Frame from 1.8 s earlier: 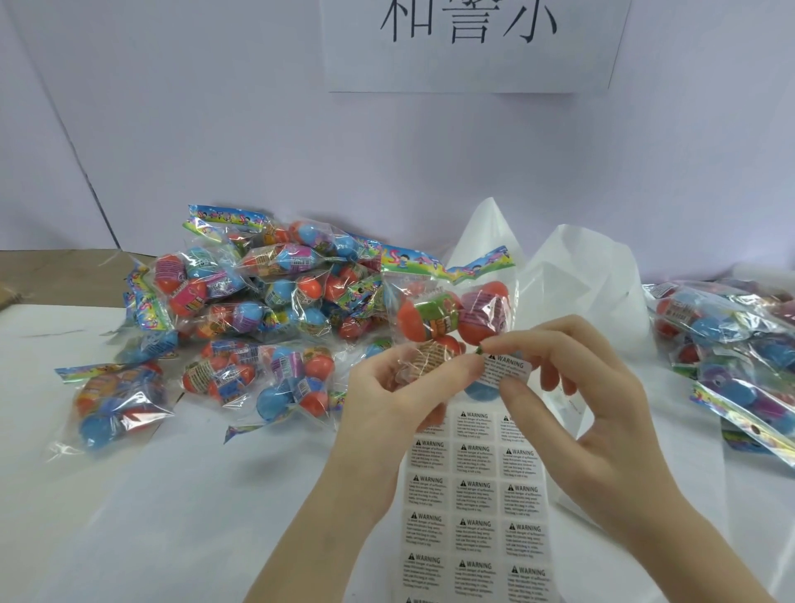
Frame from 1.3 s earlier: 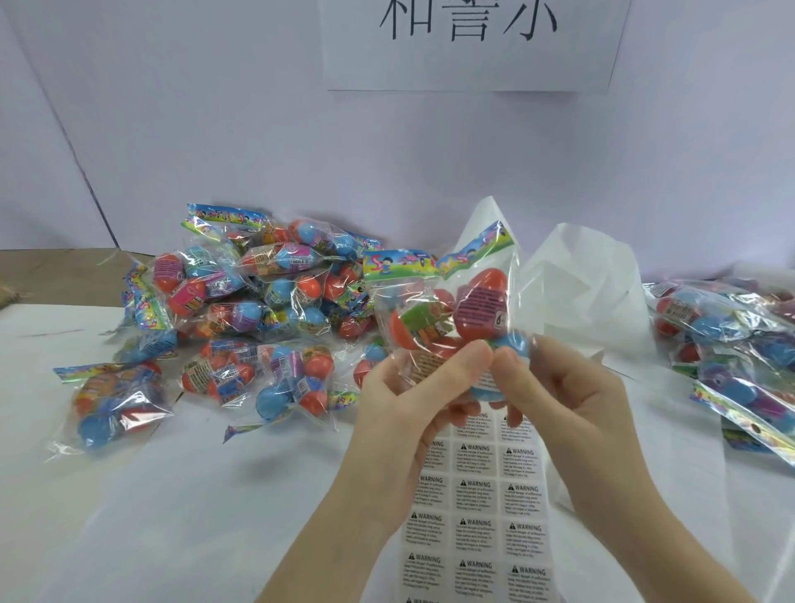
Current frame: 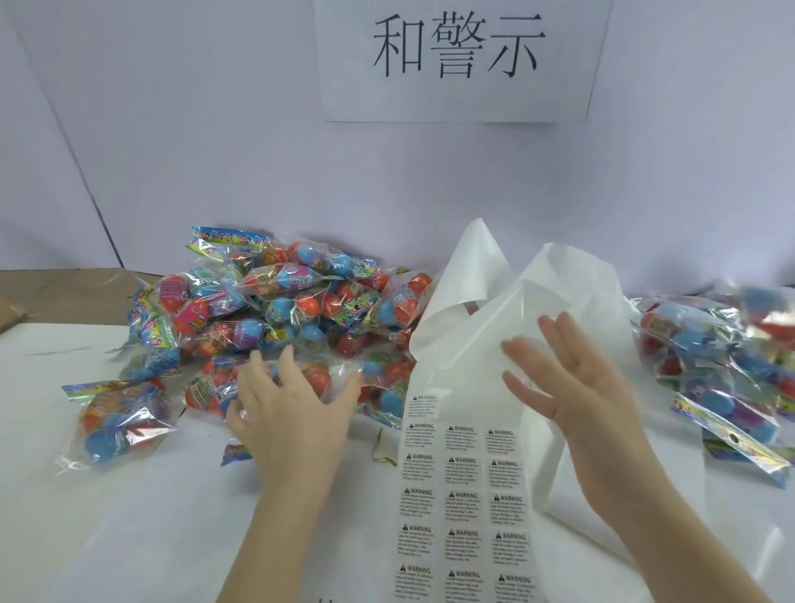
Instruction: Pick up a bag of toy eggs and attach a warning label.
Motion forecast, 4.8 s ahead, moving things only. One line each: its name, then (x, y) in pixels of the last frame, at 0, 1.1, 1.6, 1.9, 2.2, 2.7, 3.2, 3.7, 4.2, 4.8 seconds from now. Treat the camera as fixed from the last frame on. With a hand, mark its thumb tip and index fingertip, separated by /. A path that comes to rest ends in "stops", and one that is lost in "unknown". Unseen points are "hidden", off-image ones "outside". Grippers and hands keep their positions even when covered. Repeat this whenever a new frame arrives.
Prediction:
clear bag of toy eggs: (288, 393) (488, 370) (454, 342) (457, 354) (499, 359) (471, 339) (465, 346) (413, 334) (417, 362) (404, 369)
left hand: (354, 365)/(286, 342) (518, 434)/(389, 293) (461, 370)/(446, 320) (465, 373)/(452, 304) (515, 426)/(481, 364) (470, 378)/(465, 381) (492, 379)/(492, 352) (453, 368)/(452, 355) (465, 373)/(454, 345) (443, 362)/(444, 351)
right hand: (521, 350)/(536, 298) (532, 382)/(523, 356) (471, 416)/(484, 348) (448, 448)/(443, 373) (486, 437)/(476, 389) (486, 404)/(483, 351) (460, 380)/(496, 322) (487, 369)/(480, 343) (505, 356)/(501, 361) (547, 362)/(509, 377)

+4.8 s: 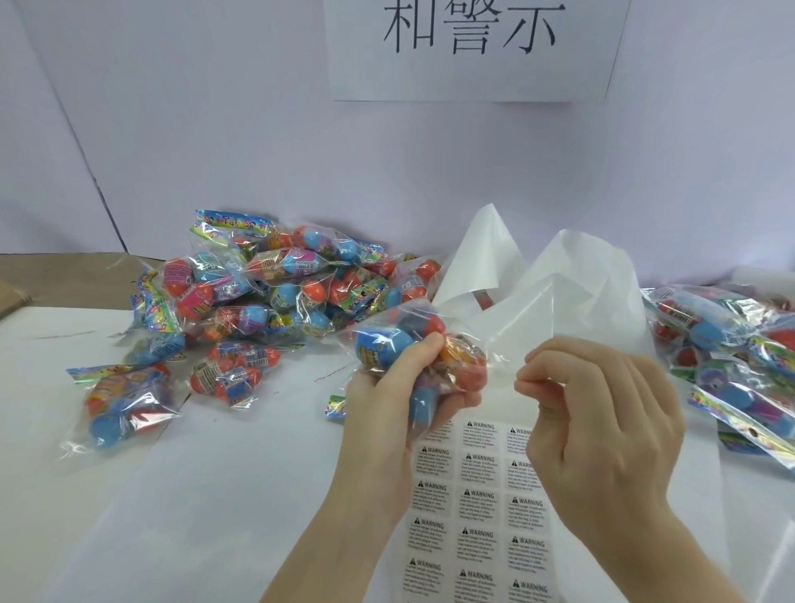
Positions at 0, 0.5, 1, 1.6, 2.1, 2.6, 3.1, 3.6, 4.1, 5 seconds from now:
clear bag of toy eggs: (416, 356) (416, 328) (428, 341) (440, 345) (431, 324) (412, 315) (449, 329) (445, 330) (465, 336) (471, 339)
left hand: (456, 349)/(455, 338) (510, 411)/(459, 336) (488, 404)/(472, 353) (498, 451)/(468, 354) (471, 395)/(455, 320) (444, 370)/(443, 321) (484, 388)/(481, 343) (503, 406)/(476, 343) (512, 412)/(484, 356) (446, 357)/(481, 343)
right hand: (566, 349)/(524, 365) (557, 338)/(552, 338) (499, 374)/(506, 370) (517, 423)/(505, 367) (571, 376)/(484, 353) (574, 338)/(540, 352) (504, 364)/(481, 402) (481, 390)/(463, 387) (487, 416)/(482, 362) (507, 355)/(497, 333)

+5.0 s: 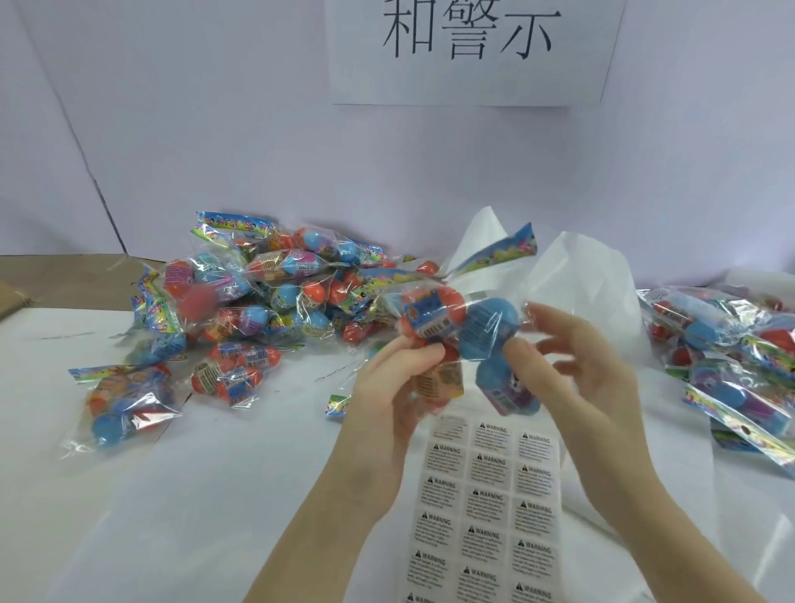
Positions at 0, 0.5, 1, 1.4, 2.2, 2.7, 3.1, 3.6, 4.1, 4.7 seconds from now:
clear bag of toy eggs: (470, 338) (469, 356) (368, 315) (396, 335) (421, 342) (433, 350) (427, 352) (427, 356) (442, 359) (447, 373)
sheet of warning labels: (486, 485) (486, 485) (486, 485) (491, 462) (512, 471) (526, 484) (525, 486) (531, 493) (535, 493) (540, 493)
white warning sticker: hidden hidden (443, 405) (443, 405) hidden hidden (485, 388) (489, 392) hidden hidden
left hand: (446, 356)/(479, 342) (506, 373)/(493, 370) (381, 318)/(395, 301) (390, 322)/(416, 321) (415, 332)/(462, 329) (421, 340)/(472, 345) (424, 347)/(473, 362) (419, 346)/(469, 362) (428, 350)/(473, 350) (461, 361)/(487, 359)
right hand: (504, 353)/(495, 332) (500, 366)/(478, 381) (501, 394)/(545, 338) (507, 393)/(544, 318) (484, 374)/(475, 358) (503, 393)/(476, 374) (499, 383)/(481, 379) (501, 381)/(488, 383) (511, 383)/(481, 371) (507, 379)/(494, 384)

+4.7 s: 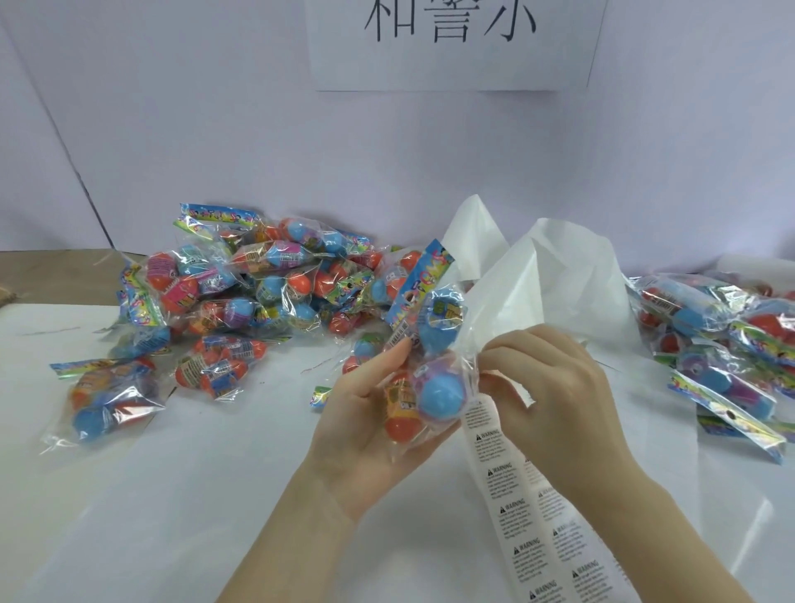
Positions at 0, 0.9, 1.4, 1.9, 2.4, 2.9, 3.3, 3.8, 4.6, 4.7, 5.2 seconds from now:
clear bag of toy eggs: (426, 361) (415, 344) (399, 328) (412, 334) (416, 333) (402, 332) (414, 327) (419, 328) (409, 315) (415, 317) (414, 322)
sheet of warning labels: (515, 479) (508, 467) (500, 460) stops
white warning sticker: hidden hidden (525, 308) (532, 305) (582, 273) (534, 318) (490, 372) (476, 375) (462, 358) (474, 359) (468, 367)
left hand: (439, 348)/(468, 347) (405, 330)/(448, 332) (424, 331)/(424, 327) (419, 326)/(447, 325) (475, 385)/(454, 340) (436, 355)/(429, 331) (450, 356)/(440, 327) (452, 354)/(448, 329) (462, 358)/(452, 333) (465, 359)/(457, 335) (460, 364)/(455, 344)
right hand: (489, 366)/(476, 371) (474, 364)/(477, 371) (486, 330)/(540, 304) (489, 362)/(536, 298) (532, 309)/(603, 276) (521, 333)/(548, 309) (492, 376)/(474, 369) (480, 375)/(461, 366) (459, 342)/(462, 319) (460, 342)/(439, 372) (485, 329)/(433, 368)

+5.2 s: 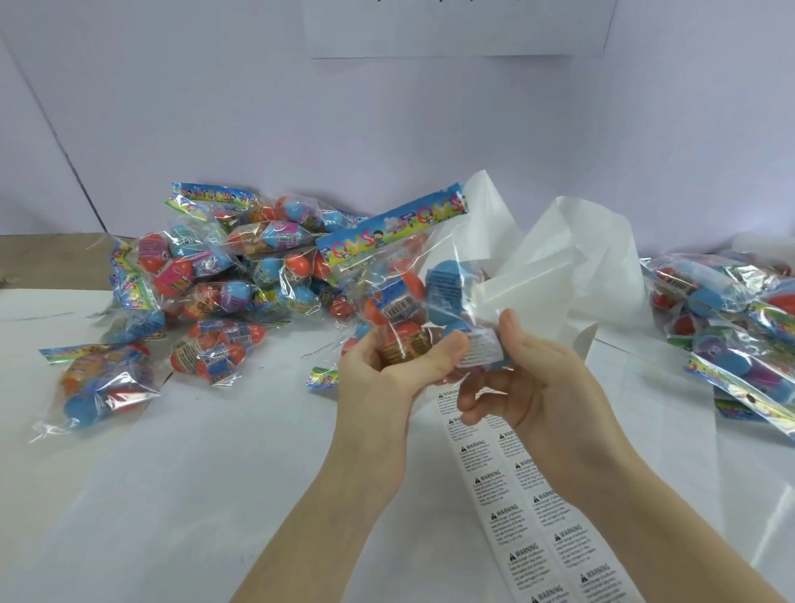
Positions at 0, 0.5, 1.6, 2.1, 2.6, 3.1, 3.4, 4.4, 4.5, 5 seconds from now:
clear bag of toy eggs: (420, 301) (419, 301) (466, 267) (407, 277) (463, 314) (441, 317) (470, 337) (746, 294) stops
clear bag of toy eggs: (347, 353) (347, 353) (347, 353) (347, 353) (347, 353) (347, 353) (347, 353) (330, 308) (332, 297) (445, 356)
white warning sticker: (479, 348) (478, 346) (505, 314) hidden hidden hidden hidden hidden hidden hidden
left hand: (470, 345)/(464, 325) (467, 339)/(464, 323) (482, 322)/(408, 283) (484, 330)/(465, 310) (503, 341)/(476, 330) (464, 325)/(464, 342) (497, 338)/(485, 341) (341, 303)/(296, 251) (333, 294)/(283, 238) (342, 265)/(388, 246)
right hand: (497, 308)/(440, 350) (477, 319)/(443, 357) (516, 294)/(492, 339) (413, 402)/(449, 294) (486, 368)/(475, 359) (484, 322)/(458, 340) (490, 316)/(468, 312) (469, 332)/(462, 321) (451, 334)/(447, 349) (458, 393)/(446, 378)

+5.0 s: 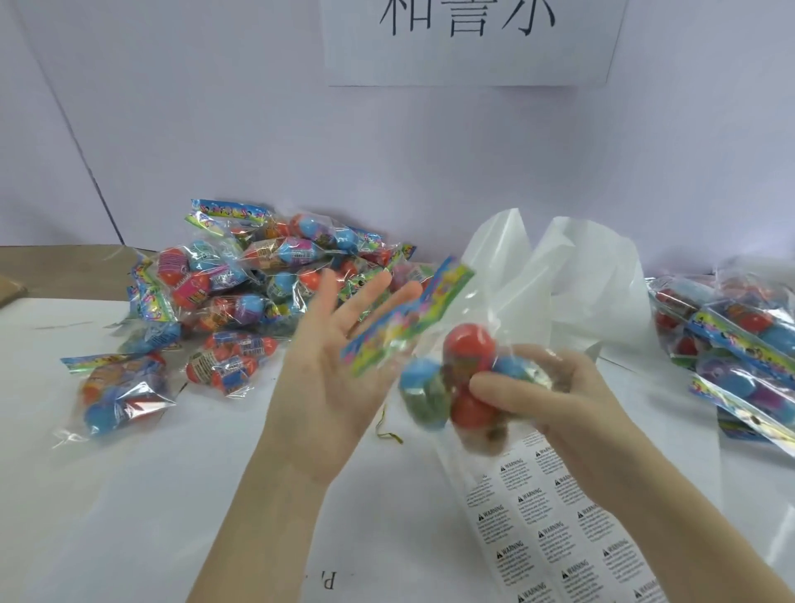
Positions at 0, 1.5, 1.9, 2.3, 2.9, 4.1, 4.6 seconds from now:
clear bag of toy eggs: (457, 373) (425, 297) (442, 294) (445, 294) (447, 295) (441, 290) (441, 304)
left hand: (359, 284)/(403, 267) (480, 356)/(482, 351) (493, 346)/(477, 339) (471, 344)/(476, 341) (467, 348)/(466, 334) (450, 340)/(462, 333) (445, 334)/(468, 340)
right hand: (470, 409)/(457, 394) (532, 335)/(512, 290) (476, 368)/(503, 300) (518, 333)/(534, 309) (519, 345)/(522, 321) (525, 332)/(514, 339) (539, 326)/(526, 298)

